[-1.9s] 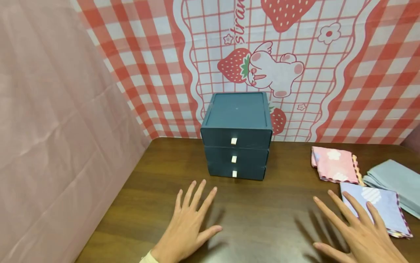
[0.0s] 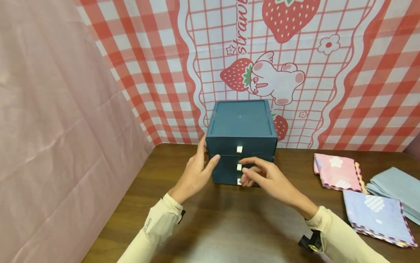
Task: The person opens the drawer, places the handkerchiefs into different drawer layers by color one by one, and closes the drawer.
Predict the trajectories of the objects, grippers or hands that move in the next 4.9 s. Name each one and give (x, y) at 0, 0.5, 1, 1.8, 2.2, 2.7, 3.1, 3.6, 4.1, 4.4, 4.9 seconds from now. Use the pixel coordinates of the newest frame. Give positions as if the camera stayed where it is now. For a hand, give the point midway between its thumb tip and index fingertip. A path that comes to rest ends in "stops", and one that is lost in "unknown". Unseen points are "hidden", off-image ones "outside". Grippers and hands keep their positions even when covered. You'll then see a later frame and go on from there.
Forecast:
teal drawer with white pull tab: (241, 146) (249, 148) (248, 147) (247, 148) (248, 148) (247, 148) (247, 150) (247, 154) (248, 158) (249, 159) (249, 163)
left hand: (215, 145) (219, 135) stops
right hand: (246, 166) (247, 154) (245, 154) (245, 155) (246, 157) (246, 159) (247, 162) (248, 170) (249, 176) (249, 178) (250, 185)

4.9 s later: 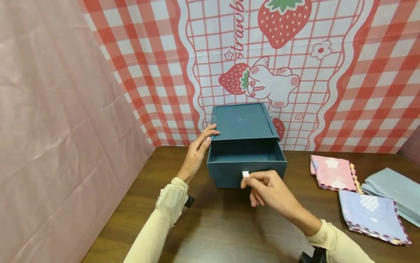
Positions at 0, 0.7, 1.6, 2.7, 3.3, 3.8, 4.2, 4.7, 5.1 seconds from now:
teal drawer with white pull tab: (246, 161) (247, 166) (247, 173) (249, 177) stops
right hand: (247, 183) (249, 194) (250, 211) (253, 225) (256, 235) (277, 236) (292, 228) (302, 215) (313, 203)

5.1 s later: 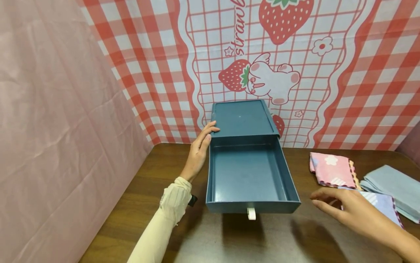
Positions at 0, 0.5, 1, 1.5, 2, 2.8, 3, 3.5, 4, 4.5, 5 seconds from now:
lavender patterned handkerchief: (377, 205) (377, 205) (377, 205) (377, 205) (367, 212) (363, 217) (362, 216) (357, 208) (350, 201) (343, 194) (331, 190)
right hand: (313, 201) (328, 192) (348, 189) (360, 196) (363, 196) (366, 201) (365, 197) (365, 192) (361, 184) (354, 182) (351, 175)

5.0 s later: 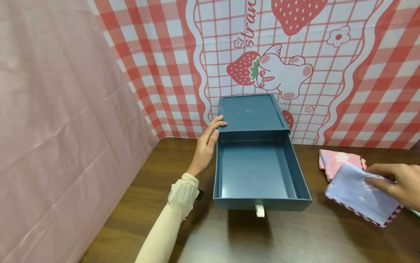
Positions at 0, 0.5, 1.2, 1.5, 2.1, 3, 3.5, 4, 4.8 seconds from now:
lavender patterned handkerchief: (364, 194) (359, 187) (360, 181) (361, 176) (360, 162) (345, 143) (317, 140) (286, 145) (264, 162)
right hand: (365, 175) (365, 167) (370, 164) (372, 159) (378, 147) (368, 131) (339, 131) (305, 142) (275, 152)

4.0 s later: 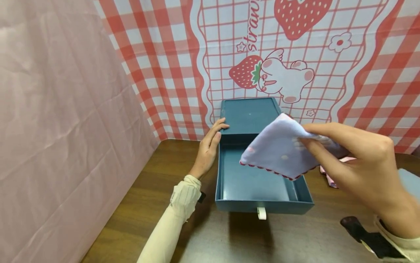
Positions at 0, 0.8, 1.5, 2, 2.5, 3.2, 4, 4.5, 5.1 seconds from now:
lavender patterned handkerchief: (289, 148) (266, 162) (268, 175) (265, 178) (265, 177) (261, 175) (274, 170) stops
right hand: (308, 144) (277, 155) (269, 161) (260, 163) (258, 161) (259, 176) (274, 172) (286, 204) (272, 238)

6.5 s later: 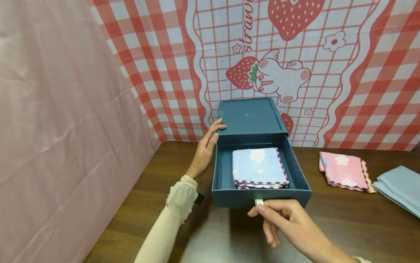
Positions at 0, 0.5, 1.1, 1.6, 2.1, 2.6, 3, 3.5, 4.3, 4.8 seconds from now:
teal drawer with white pull tab: (258, 170) (256, 165) (254, 157) (254, 154) (254, 154) (253, 151) (252, 149) (252, 144) stops
teal three-drawer cabinet: (251, 129) (251, 130) (250, 130) (252, 129) (252, 130) (252, 130) (252, 133) (252, 139) stops
right hand: (259, 210) (256, 195) (250, 174) (254, 169) (253, 169) (252, 164) (252, 156) (252, 151) (280, 147) (287, 151)

